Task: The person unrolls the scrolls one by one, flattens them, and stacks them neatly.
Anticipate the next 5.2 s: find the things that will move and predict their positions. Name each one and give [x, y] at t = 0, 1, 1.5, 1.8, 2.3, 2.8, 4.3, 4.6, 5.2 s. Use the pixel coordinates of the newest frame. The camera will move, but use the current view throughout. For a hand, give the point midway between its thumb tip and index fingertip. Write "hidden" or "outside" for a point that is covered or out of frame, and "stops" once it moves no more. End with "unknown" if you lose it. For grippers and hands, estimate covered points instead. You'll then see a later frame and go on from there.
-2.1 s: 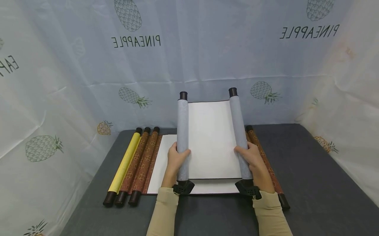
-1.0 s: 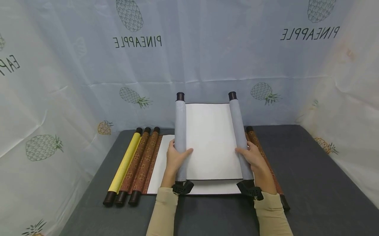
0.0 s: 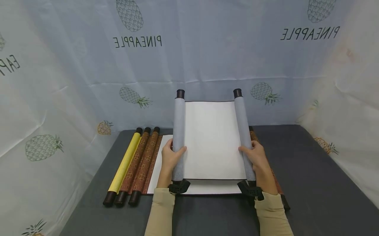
left hand: [180, 143] [176, 140] [175, 144] [175, 145] [173, 147] [173, 148] [170, 146] [169, 147] [166, 148]
right hand: [245, 147] [249, 145] [249, 145] [245, 146] [248, 148] [250, 147] [254, 145] stops

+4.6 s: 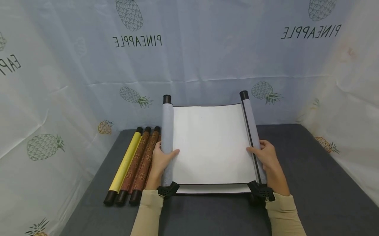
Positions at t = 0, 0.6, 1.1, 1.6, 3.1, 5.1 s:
left hand: [169, 146] [166, 147] [163, 145] [165, 145] [165, 145] [155, 140]
right hand: [255, 145] [256, 145] [258, 144] [261, 143] [266, 146] [275, 144]

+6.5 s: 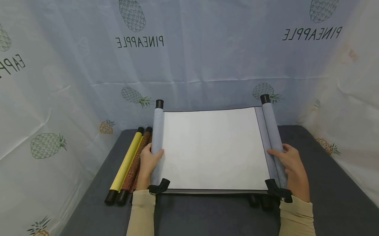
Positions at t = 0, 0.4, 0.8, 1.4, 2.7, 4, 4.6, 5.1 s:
gray-blue scroll with white paper: [216, 147] [216, 148] [217, 149] [216, 148] [216, 148] [221, 149] [219, 155] [218, 160]
right hand: [278, 148] [280, 148] [283, 149] [286, 149] [287, 150] [295, 149] [290, 154] [284, 157]

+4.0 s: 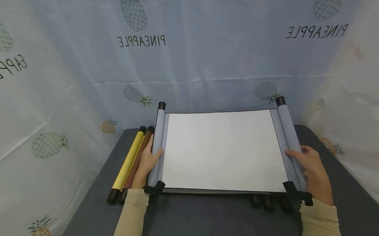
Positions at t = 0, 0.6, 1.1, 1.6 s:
gray-blue scroll with white paper: [223, 149] [221, 155] [220, 160] [221, 160]
left hand: [155, 142] [155, 146] [156, 152] [160, 152]
right hand: [299, 150] [293, 155] [288, 157] [288, 158]

